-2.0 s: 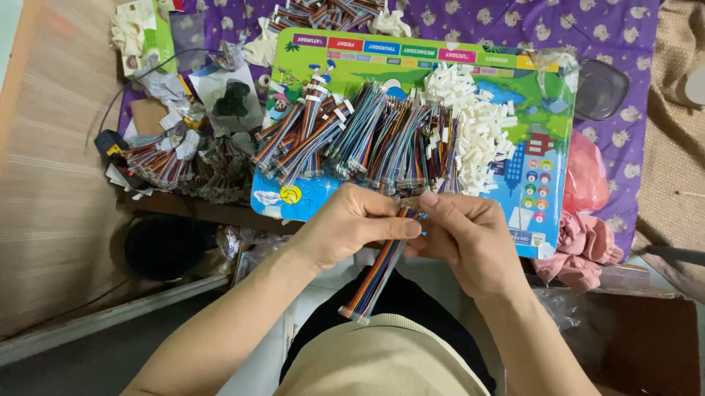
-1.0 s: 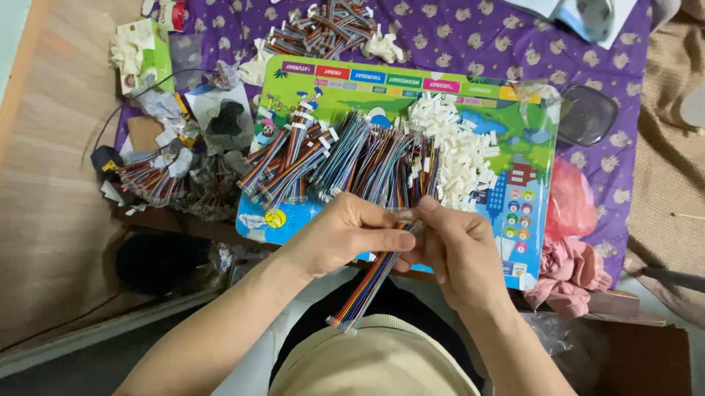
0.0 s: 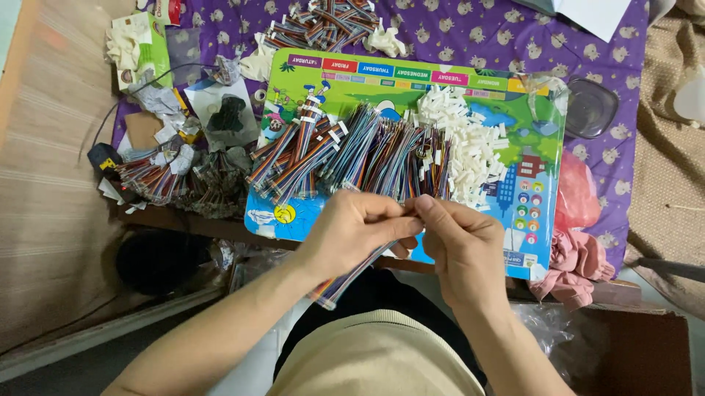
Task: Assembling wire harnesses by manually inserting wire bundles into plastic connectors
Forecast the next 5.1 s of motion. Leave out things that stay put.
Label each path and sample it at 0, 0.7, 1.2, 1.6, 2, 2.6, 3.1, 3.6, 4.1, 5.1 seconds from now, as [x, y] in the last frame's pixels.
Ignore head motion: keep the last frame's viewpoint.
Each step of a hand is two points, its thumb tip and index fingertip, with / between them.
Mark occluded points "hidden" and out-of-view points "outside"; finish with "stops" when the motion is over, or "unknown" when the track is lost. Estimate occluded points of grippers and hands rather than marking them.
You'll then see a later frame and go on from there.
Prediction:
rainbow ribbon wire bundle: [361, 262] [362, 264] [379, 256] [365, 260] [347, 257] [349, 248] [345, 247] [346, 255] [356, 245] [367, 240]
left hand: [422, 229]/[419, 235] [406, 251]/[412, 249] [416, 236]/[421, 233] [414, 243]/[417, 245] [401, 259]/[401, 264] [399, 248]/[402, 256] [404, 253]/[389, 260] [406, 247]/[392, 259] [398, 244]/[389, 264] [405, 241]/[386, 252]
right hand: [424, 196]/[410, 207] [426, 233]/[415, 196] [420, 238]/[412, 222] [425, 239]/[417, 231] [424, 248]/[412, 236] [430, 248]/[415, 232] [425, 252]/[412, 243] [413, 241]/[413, 239] [420, 249]/[420, 252] [416, 238]/[415, 236]

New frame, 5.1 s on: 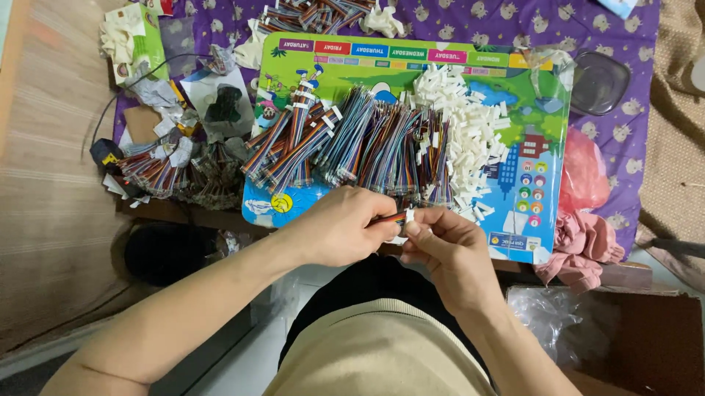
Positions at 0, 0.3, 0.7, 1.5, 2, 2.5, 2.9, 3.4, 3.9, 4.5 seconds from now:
rainbow ribbon wire bundle: [358, 228] [304, 174] hidden hidden hidden hidden hidden hidden hidden hidden
rainbow ribbon wire bundle: hidden hidden hidden [418, 169] [418, 150] [401, 200] [395, 237] [389, 239] [383, 238] [382, 244]
small white plastic connector: [410, 218] [345, 154] hidden hidden hidden hidden hidden hidden hidden hidden
left hand: [396, 227]/[377, 239] [338, 169]/[340, 171] [366, 187]/[357, 180] [416, 185]/[433, 191] [441, 200]/[429, 221] [422, 161]/[427, 176] [438, 222]/[432, 232] [426, 224]/[428, 222] [423, 221]/[422, 223] [422, 221]/[424, 212]
right hand: [409, 224]/[408, 222] [405, 221]/[403, 220] [417, 209]/[412, 213] [423, 202]/[419, 215] [419, 215]/[420, 237] [438, 238]/[414, 236] [434, 179]/[432, 227] [437, 173]/[438, 242] [438, 183]/[449, 251] [430, 181]/[436, 245]

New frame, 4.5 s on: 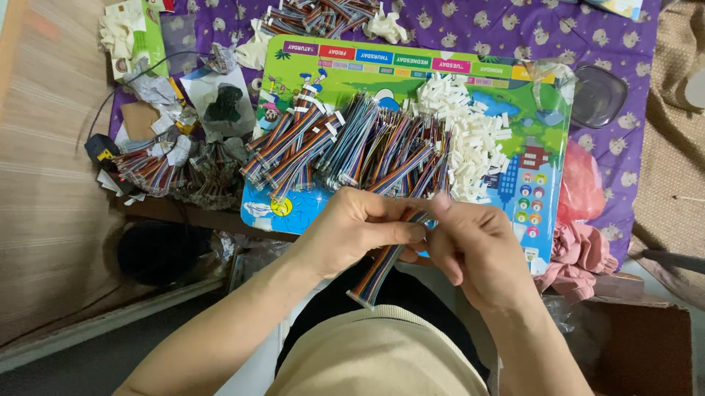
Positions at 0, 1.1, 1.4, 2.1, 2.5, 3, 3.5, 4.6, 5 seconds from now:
rainbow ribbon wire bundle: [387, 256] [387, 256] [377, 261] [381, 251] [375, 238] [373, 254] [373, 246] [352, 257] [349, 258]
small white plastic connector: hidden hidden hidden hidden [428, 210] [430, 239] [434, 232] [427, 250] [424, 253]
left hand: [427, 234]/[429, 225] [425, 237]/[422, 238] [422, 241]/[425, 225] [424, 217]/[426, 230] [409, 217]/[412, 233] [423, 249]/[424, 257] [421, 239]/[424, 247] [405, 259]/[408, 263] [400, 262]/[405, 267]
right hand: [436, 195]/[441, 259] [433, 201]/[434, 249] [418, 203]/[430, 263] [421, 184]/[398, 212] [434, 225]/[432, 177] [427, 245]/[416, 232] [434, 238]/[427, 227] [433, 258]/[424, 246] [432, 260]/[423, 249]

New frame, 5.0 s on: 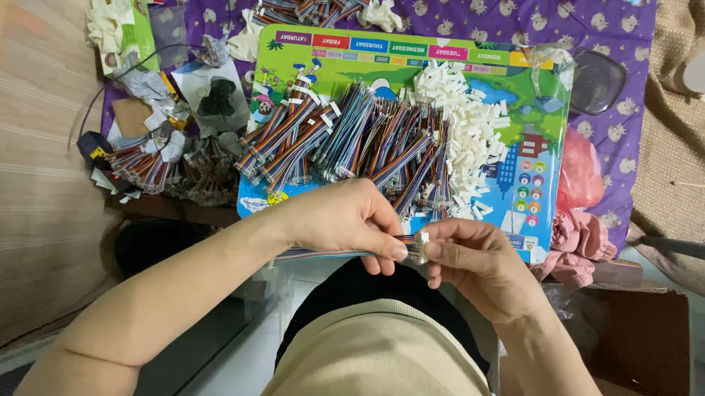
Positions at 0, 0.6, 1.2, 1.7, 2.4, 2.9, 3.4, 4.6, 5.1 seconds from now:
rainbow ribbon wire bundle: [348, 251] [348, 250] [349, 250] [345, 259] [362, 231] [357, 232] [280, 132] hidden hidden
small white plastic connector: [424, 244] [425, 239] [425, 241] [417, 232] [422, 226] [411, 226] [312, 99] hidden hidden
handful of white plastic connectors: hidden hidden hidden hidden hidden hidden hidden [490, 136] [478, 177]
left hand: [400, 254]/[405, 258] [403, 249]/[408, 254] [406, 249]/[408, 256] [408, 243]/[406, 256] [396, 237]/[391, 252] [392, 236]/[377, 244] [310, 110]/[312, 120] [401, 183]/[406, 188] [415, 187]/[412, 197]
right hand: [432, 250]/[422, 240] [431, 246]/[422, 235] [426, 248]/[424, 244] [411, 240]/[412, 236] [419, 233]/[420, 229] [404, 234]/[406, 227] [488, 170]/[487, 165] [511, 113]/[494, 97] [452, 161]/[440, 183]

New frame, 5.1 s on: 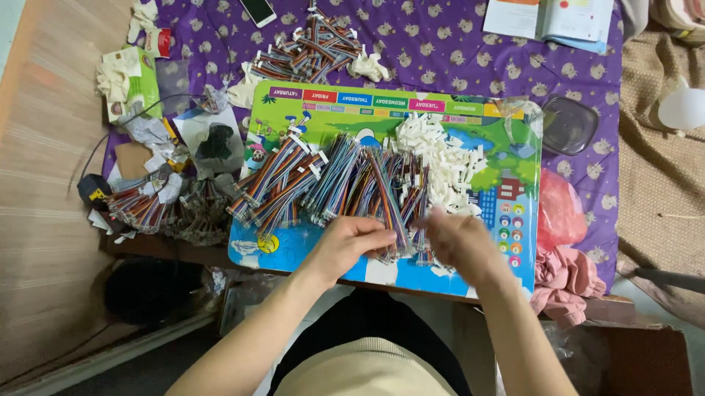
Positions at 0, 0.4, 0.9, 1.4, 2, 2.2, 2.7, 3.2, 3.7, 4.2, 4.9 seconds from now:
rainbow ribbon wire bundle: [387, 200] [395, 195] [382, 230] [383, 289] [373, 272] [363, 289] [365, 278] [356, 277] [340, 284] [333, 288] [331, 290]
small white plastic connector: hidden hidden hidden hidden hidden [426, 244] [415, 254] [415, 261] [412, 276] [407, 281] [402, 287]
handful of white plastic connectors: [457, 223] [446, 264] [438, 297] [438, 285] [439, 271] [445, 276] [437, 287] [438, 267] [448, 279] [442, 283] [439, 289]
left hand: [395, 236]/[393, 244] [418, 229]/[413, 249] [373, 178]/[387, 175] [427, 268]/[413, 279] [407, 247]/[412, 255] [411, 276]/[408, 284] [405, 265]/[408, 275] [400, 269]/[402, 280] [388, 290]/[385, 301] [382, 293]/[378, 308] [382, 298]/[372, 304]
right hand: [432, 208]/[421, 228] [407, 253]/[411, 270] [395, 288]/[385, 297] [428, 234]/[424, 258] [447, 247]/[413, 224] [435, 256]/[414, 232] [413, 260]/[402, 249] [408, 271]/[401, 251] [418, 281]/[408, 269] [413, 286]/[404, 274] [409, 292]/[399, 280]

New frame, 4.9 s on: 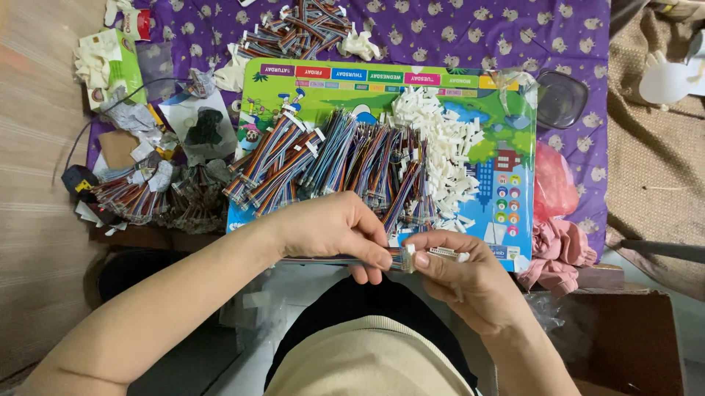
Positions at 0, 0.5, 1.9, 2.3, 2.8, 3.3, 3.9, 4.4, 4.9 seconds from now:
rainbow ribbon wire bundle: [339, 260] [341, 256] [345, 249] [350, 246] [345, 248] [347, 238] [311, 189] [277, 169] [275, 166]
small white plastic connector: [410, 255] [411, 247] [406, 245] [406, 238] [406, 237] [401, 231] [359, 181] [316, 136] [316, 134]
handful of white plastic connectors: [446, 254] [450, 254] [439, 255] [440, 252] [442, 248] [436, 245] [435, 236] [448, 243] [452, 250]
left hand: [392, 264]/[382, 271] [395, 262]/[386, 267] [395, 255]/[380, 269] [389, 247]/[371, 263] [389, 239]/[387, 262] [383, 243]/[372, 250] [348, 193]/[352, 199] [338, 173]/[321, 159] [337, 177]/[311, 171]
right hand: [417, 259]/[406, 248] [410, 255]/[409, 250] [398, 252]/[402, 255] [404, 246]/[405, 250] [404, 247]/[405, 245] [399, 241]/[400, 240] [403, 224]/[400, 231] [439, 210]/[429, 207] [441, 215]/[429, 213]

